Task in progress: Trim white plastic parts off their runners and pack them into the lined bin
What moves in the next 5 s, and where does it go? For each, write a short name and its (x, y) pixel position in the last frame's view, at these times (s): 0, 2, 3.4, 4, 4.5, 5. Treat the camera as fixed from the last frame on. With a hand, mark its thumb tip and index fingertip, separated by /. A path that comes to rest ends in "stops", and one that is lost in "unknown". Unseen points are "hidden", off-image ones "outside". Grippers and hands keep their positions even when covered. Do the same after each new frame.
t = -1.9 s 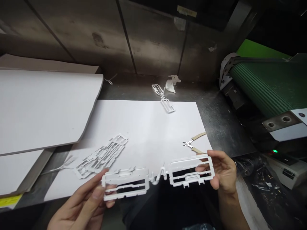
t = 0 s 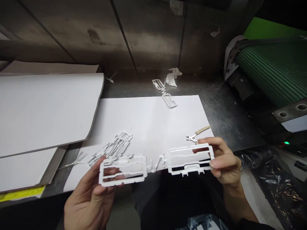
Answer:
white plastic twin-frame molding on runner: (157, 164) (160, 168) (149, 138) (156, 141) (162, 142) (163, 141)
beige-handled flush cutters: (196, 135) (196, 135) (193, 140) (170, 154) (167, 155) (170, 150)
left hand: (106, 180)/(102, 161) (119, 171)/(120, 171) (124, 159)/(129, 158) (127, 166)/(133, 164) (132, 167)/(139, 165) (154, 167)/(142, 150)
right hand: (210, 174)/(215, 168) (212, 161)/(207, 159) (195, 149)/(188, 136) (167, 163)/(164, 157) (163, 161)/(171, 169) (167, 154)/(179, 163)

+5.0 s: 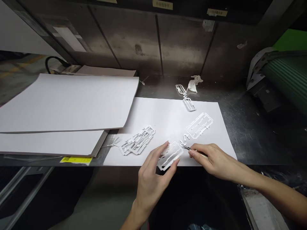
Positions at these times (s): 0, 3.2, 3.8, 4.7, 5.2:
beige-handled flush cutters: (189, 149) (218, 128) stops
white plastic twin-frame molding on runner: hidden (216, 144) (202, 159) (187, 161) (185, 159)
left hand: (174, 161)/(168, 143) (161, 158)/(156, 142) (154, 164)/(157, 160) unknown
right hand: (188, 150)/(197, 162) (265, 153)/(283, 155) (235, 158)/(245, 155) (229, 171)/(238, 163) (228, 153)/(226, 141)

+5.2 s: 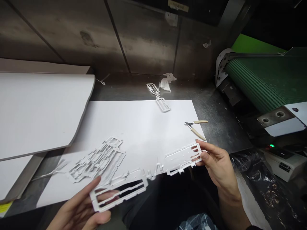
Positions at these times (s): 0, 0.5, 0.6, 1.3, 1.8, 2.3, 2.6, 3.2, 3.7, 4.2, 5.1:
beige-handled flush cutters: (193, 127) (193, 127) (193, 127) (193, 127) (193, 127) (193, 127) (193, 127) (187, 152) (153, 156) (151, 160) (165, 155)
white plastic twin-frame molding on runner: (153, 172) (148, 170) (147, 172) (152, 170) (155, 166) (166, 158) (159, 153) (135, 141) (141, 141) (149, 147) (163, 136)
right hand: (198, 154)/(197, 142) (199, 164)/(196, 144) (201, 165)/(198, 145) (201, 165)/(197, 146) (194, 153)/(192, 153) (197, 135)/(195, 145) (193, 136)/(192, 121) (186, 160)/(175, 148) (148, 163)/(160, 174) (145, 164)/(159, 177) (161, 157)/(174, 166)

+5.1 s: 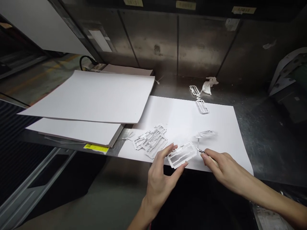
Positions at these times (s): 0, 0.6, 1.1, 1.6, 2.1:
beige-handled flush cutters: (203, 153) (199, 120) (223, 127) (203, 152) (203, 151)
white plastic twin-frame molding on runner: (204, 135) (192, 130) (186, 147) (187, 151) (188, 153)
single white plastic frame: (182, 155) (158, 136) (155, 141) stops
left hand: (182, 162)/(172, 145) (172, 151)/(168, 139) (183, 154)/(180, 138) (182, 158)/(181, 140) (184, 161)/(185, 142)
right hand: (201, 154)/(210, 167) (190, 128)/(195, 125) (213, 130)/(211, 136) (204, 152)/(208, 166) (202, 152)/(213, 168)

